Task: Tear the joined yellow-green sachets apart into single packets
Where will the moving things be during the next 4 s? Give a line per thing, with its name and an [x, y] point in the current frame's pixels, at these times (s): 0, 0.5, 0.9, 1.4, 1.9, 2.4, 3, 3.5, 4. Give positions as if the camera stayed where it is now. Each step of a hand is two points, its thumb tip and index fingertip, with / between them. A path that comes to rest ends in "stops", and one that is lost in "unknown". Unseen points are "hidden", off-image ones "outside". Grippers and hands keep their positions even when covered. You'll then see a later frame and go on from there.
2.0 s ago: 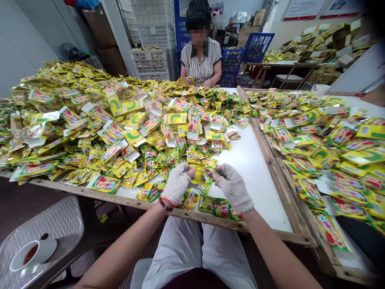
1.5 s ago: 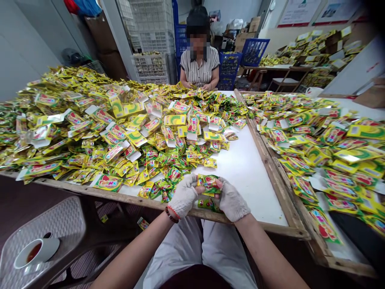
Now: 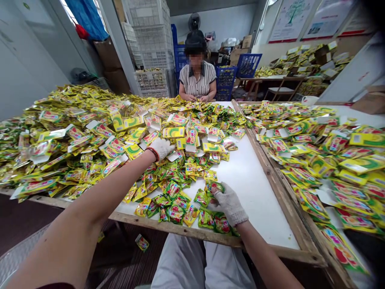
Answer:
small bunch of yellow-green sachets: [214, 189] [222, 191] [217, 204] [214, 200] hidden hidden hidden hidden hidden
yellow-green watermelon-print carton: hidden [191, 192] [200, 205] [203, 205] [208, 210] [211, 214] [204, 204] [287, 164] hidden
left hand: [166, 153]/[173, 149] [189, 200]/[189, 184] [194, 212]/[198, 197] [197, 214]/[200, 198] [201, 218]/[206, 198] [202, 220]/[208, 199] [207, 208]/[198, 192] [186, 190]/[181, 183] [180, 188]/[174, 188]
right hand: [210, 187]/[214, 187] [220, 186]/[220, 187] [213, 201]/[214, 199] [214, 197]/[214, 193] [217, 205]/[213, 205] [211, 213]/[210, 221] [213, 207]/[214, 215] [273, 187]/[269, 185] [209, 176]/[211, 171]

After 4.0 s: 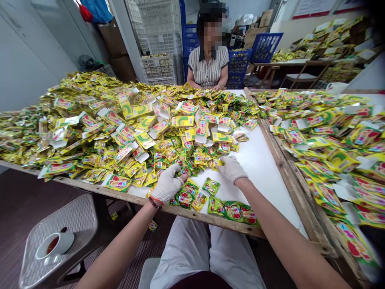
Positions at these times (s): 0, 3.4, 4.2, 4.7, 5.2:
small bunch of yellow-green sachets: [217, 164] [222, 191] hidden hidden hidden
left hand: [189, 175]/[183, 175] [214, 196]/[215, 192] [218, 206]/[221, 186] [220, 192]/[213, 185] [202, 160]/[201, 155]
right hand: [218, 165]/[220, 161] [225, 196]/[224, 193] [215, 197]/[214, 201] [224, 193]/[224, 193] [227, 157]/[225, 159]

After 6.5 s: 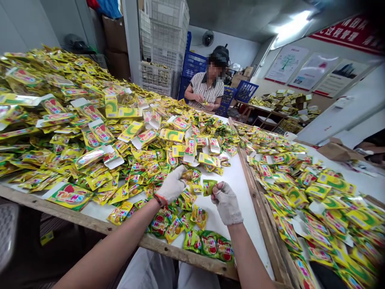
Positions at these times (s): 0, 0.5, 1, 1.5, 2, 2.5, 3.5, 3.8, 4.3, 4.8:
small bunch of yellow-green sachets: [209, 187] [199, 189] [207, 190] [218, 183] [210, 194] [205, 193] hidden hidden hidden hidden
yellow-green watermelon-print carton: [191, 149] [191, 149] [191, 149] [192, 164] [195, 194] [198, 194] [202, 186] [305, 148] hidden hidden
small bunch of yellow-green sachets: hidden hidden hidden hidden hidden hidden hidden hidden [190, 179] [198, 180]
left hand: [188, 181]/[190, 174] [199, 187]/[197, 183] unknown
right hand: [212, 188]/[217, 189] [201, 189]/[205, 192] [202, 188]/[203, 192] [219, 182]/[216, 182] [209, 189]/[209, 191] [207, 191]/[205, 194] [211, 186]/[214, 190] [233, 180]/[227, 177] [196, 175]/[199, 171] [203, 178]/[205, 183]

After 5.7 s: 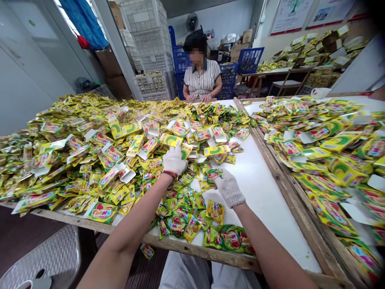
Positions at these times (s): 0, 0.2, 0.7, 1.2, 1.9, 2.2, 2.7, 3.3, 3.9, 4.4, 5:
yellow-green watermelon-print carton: [185, 151] [186, 157] [201, 179] [200, 184] [206, 182] [205, 183] [200, 180] [201, 179] [199, 181] hidden hidden
left hand: [188, 160]/[182, 149] [190, 159]/[190, 157] [202, 187]/[197, 170] [200, 192]/[201, 176] [201, 191]/[203, 174] [200, 191]/[203, 175] [204, 182]/[195, 168] [203, 180]/[196, 172] [200, 179]/[193, 170] [194, 176]/[189, 171] [199, 179]/[196, 174]
right hand: [212, 174]/[212, 171] [215, 171]/[214, 167] [217, 170]/[217, 169] [213, 180]/[212, 179] [216, 181]/[215, 184] [211, 185]/[206, 184] [209, 182]/[206, 184] [210, 181]/[207, 180] [212, 181]/[212, 180] unknown

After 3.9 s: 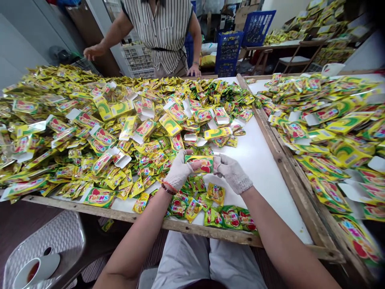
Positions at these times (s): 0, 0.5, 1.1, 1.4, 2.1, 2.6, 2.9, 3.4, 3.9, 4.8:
small bunch of yellow-green sachets: hidden hidden [206, 164] [207, 174] [208, 165] [214, 158] [217, 161] [214, 165] hidden hidden
yellow-green watermelon-print carton: hidden hidden hidden hidden hidden [165, 127] [195, 161] [200, 167] [206, 170] [204, 165]
left hand: [202, 162]/[193, 153] [195, 159]/[189, 154] [200, 162]/[197, 157] [194, 157]/[193, 157] [206, 163]/[205, 163] [170, 127]/[168, 123] [189, 159]/[183, 146] [202, 173]/[198, 163] [201, 176]/[201, 163] [204, 164]/[197, 159]

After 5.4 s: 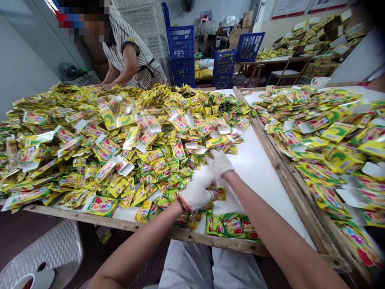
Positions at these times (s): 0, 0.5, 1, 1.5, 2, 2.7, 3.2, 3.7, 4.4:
small bunch of yellow-green sachets: [218, 193] [206, 169] [203, 168] [223, 158] [227, 158] [218, 167] [214, 173] [213, 170] hidden
yellow-green watermelon-print carton: hidden hidden hidden hidden [201, 146] [203, 172] [206, 178] [207, 175] [203, 170]
left hand: [215, 192]/[215, 187] [197, 168]/[195, 166] [205, 169]/[197, 168] [199, 159]/[200, 155] [198, 158]/[200, 147] [207, 178]/[200, 165] [204, 184]/[205, 169] [205, 182]/[205, 164] [207, 175]/[198, 160]
right hand: [206, 159]/[207, 154] [213, 166]/[213, 166] [207, 166]/[210, 165] [223, 157]/[223, 154] [227, 156]/[226, 152] [216, 164]/[216, 162] [214, 173]/[212, 173] [211, 170]/[215, 175] [214, 172]/[210, 170]

